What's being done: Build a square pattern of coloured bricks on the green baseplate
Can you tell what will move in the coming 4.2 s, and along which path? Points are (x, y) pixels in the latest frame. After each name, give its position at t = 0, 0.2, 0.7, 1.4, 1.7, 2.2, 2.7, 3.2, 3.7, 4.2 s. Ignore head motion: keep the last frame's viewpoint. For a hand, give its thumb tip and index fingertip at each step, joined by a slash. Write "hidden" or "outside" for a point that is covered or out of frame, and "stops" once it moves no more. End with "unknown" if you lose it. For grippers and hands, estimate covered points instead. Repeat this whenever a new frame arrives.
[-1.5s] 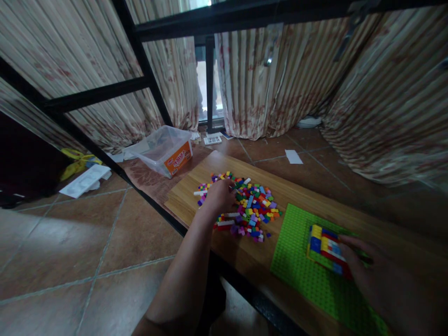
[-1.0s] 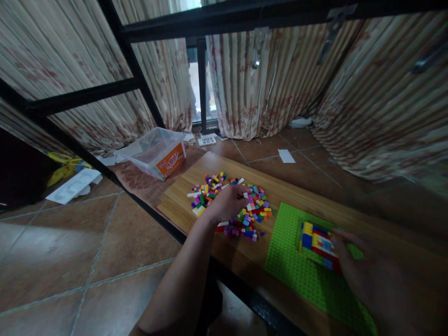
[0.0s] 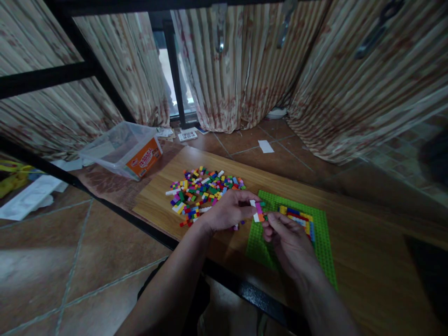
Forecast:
long white brick: (255, 211) (256, 216) (257, 221) (255, 219) (252, 220) (233, 193) (235, 198) (256, 208) (307, 208) (297, 211)
pink and orange brick piece: (260, 212) (261, 217) (263, 223) (260, 218) (258, 221) (250, 214) hidden hidden hidden hidden
left hand: (264, 213)/(263, 211) (267, 218)/(266, 216) (267, 225)/(267, 217) (265, 222)/(257, 215) (263, 223)/(255, 217) (242, 196)/(236, 192) (240, 200)/(237, 196) (257, 210)/(253, 208) (273, 214)/(272, 203) (296, 221)/(289, 202)
right hand: (268, 213)/(265, 217) (270, 211)/(266, 215) (265, 213)/(265, 220) (258, 217)/(257, 222) (257, 218)/(255, 224) (248, 216)/(247, 217) (241, 221)/(240, 208) (260, 215)/(258, 207) (313, 211)/(306, 208) (305, 213)/(297, 210)

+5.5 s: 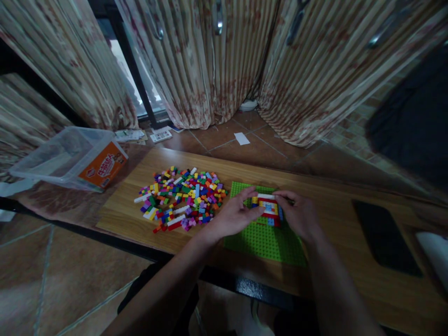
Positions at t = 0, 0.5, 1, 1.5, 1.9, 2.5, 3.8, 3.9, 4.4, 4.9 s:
long light blue brick: hidden hidden hidden hidden hidden hidden (216, 189) (229, 196) (249, 203) (256, 202)
left hand: (264, 210)/(258, 189) (262, 208)/(255, 187) (261, 206)/(256, 188) (260, 207)/(255, 190) (257, 207)/(256, 193) (237, 195)/(243, 185) (215, 183)/(219, 181) (227, 189)/(232, 185) (248, 197)/(250, 188) (247, 205)/(255, 201)
right hand: (277, 196)/(271, 196) (273, 194)/(268, 195) (271, 195)/(266, 196) (270, 195)/(266, 195) (271, 195)/(266, 196) (288, 191)/(284, 191) (275, 191)/(273, 189) (264, 196)/(264, 189) (249, 213)/(248, 196) (255, 210)/(254, 196)

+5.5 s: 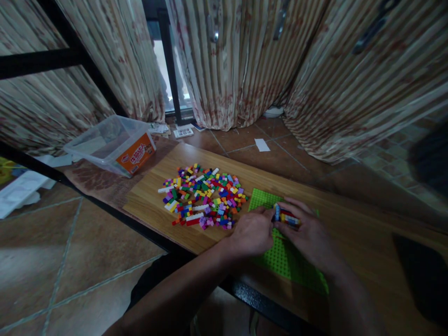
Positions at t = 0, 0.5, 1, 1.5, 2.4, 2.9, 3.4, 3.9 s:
green baseplate with brick pattern: (286, 237) (286, 237) (286, 237) (284, 236) (280, 233) (288, 248) (286, 243) (286, 243)
long light blue brick: (277, 214) (277, 214) (277, 214) (297, 222) stops
left hand: (271, 226)/(275, 218) (270, 227)/(275, 217) (268, 231)/(275, 214) (274, 226)/(275, 212) (270, 220)/(279, 206) (276, 231)/(292, 217) (280, 234)/(295, 226) (278, 236)/(296, 223)
right hand: (277, 220)/(275, 206) (276, 220)/(275, 208) (276, 220)/(275, 209) (305, 214)/(299, 208) (309, 223)/(303, 229) (313, 240)/(311, 252) (304, 219)/(309, 240) (306, 220)/(306, 238)

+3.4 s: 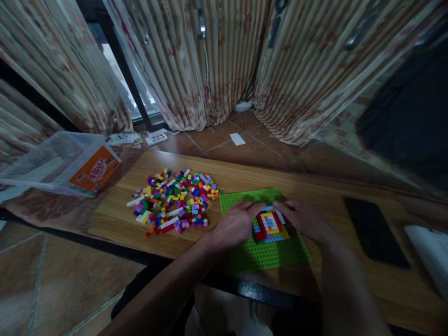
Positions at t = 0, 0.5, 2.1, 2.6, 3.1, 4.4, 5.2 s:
left hand: (253, 221)/(265, 210) (252, 223)/(266, 207) (163, 205)/(173, 201) (185, 191)/(189, 186) (185, 192)/(186, 189) (209, 197)/(214, 201) (231, 207)/(229, 205)

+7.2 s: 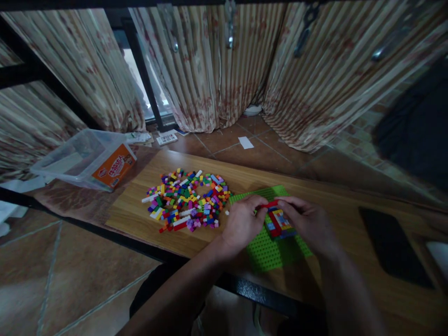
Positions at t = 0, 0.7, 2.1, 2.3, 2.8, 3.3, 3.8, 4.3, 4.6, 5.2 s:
long red brick: (272, 203) (278, 208) (273, 208) (272, 208) (274, 213) stops
left hand: (265, 209)/(271, 209) (266, 211)/(272, 213) (263, 210)/(264, 205) (262, 211)/(263, 206) (259, 208)/(263, 205) (281, 224)/(279, 209) (283, 225)/(279, 211) (257, 221)/(256, 196) (245, 212)/(251, 199) (213, 202)/(219, 199)
right hand: (277, 202)/(273, 201) (282, 206)/(277, 205) (277, 206)/(276, 209) (276, 207)/(276, 209) (301, 199)/(298, 200) (295, 203)/(291, 204) (287, 206)/(284, 208) (285, 206)/(283, 198) (286, 206)/(282, 204) (293, 207)/(290, 212)

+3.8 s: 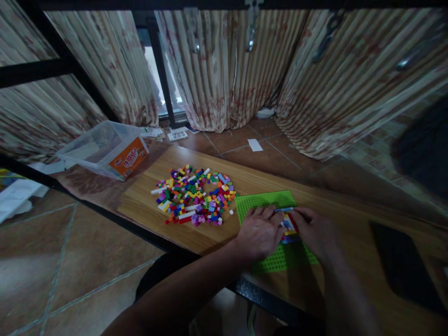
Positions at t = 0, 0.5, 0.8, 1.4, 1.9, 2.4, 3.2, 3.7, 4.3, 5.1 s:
small magenta brick: hidden hidden hidden (219, 195) (226, 193) (267, 204) (273, 212) stops
left hand: (287, 229)/(284, 215) (261, 222)/(262, 198) (250, 213)/(257, 201) (219, 200)/(224, 197) (230, 195)/(232, 195) (266, 205)/(269, 208) (268, 212)/(272, 217) (268, 212)/(271, 217) (267, 210)/(274, 215) (234, 183)/(240, 180)
right hand: (293, 211)/(289, 212) (291, 210)/(289, 203) (291, 211)/(287, 209) (299, 213)/(296, 217) (298, 215)/(294, 217) (294, 217)/(289, 219) (293, 216)/(289, 218) (281, 214)/(272, 211) (285, 217)/(272, 214) (294, 221)/(293, 209)

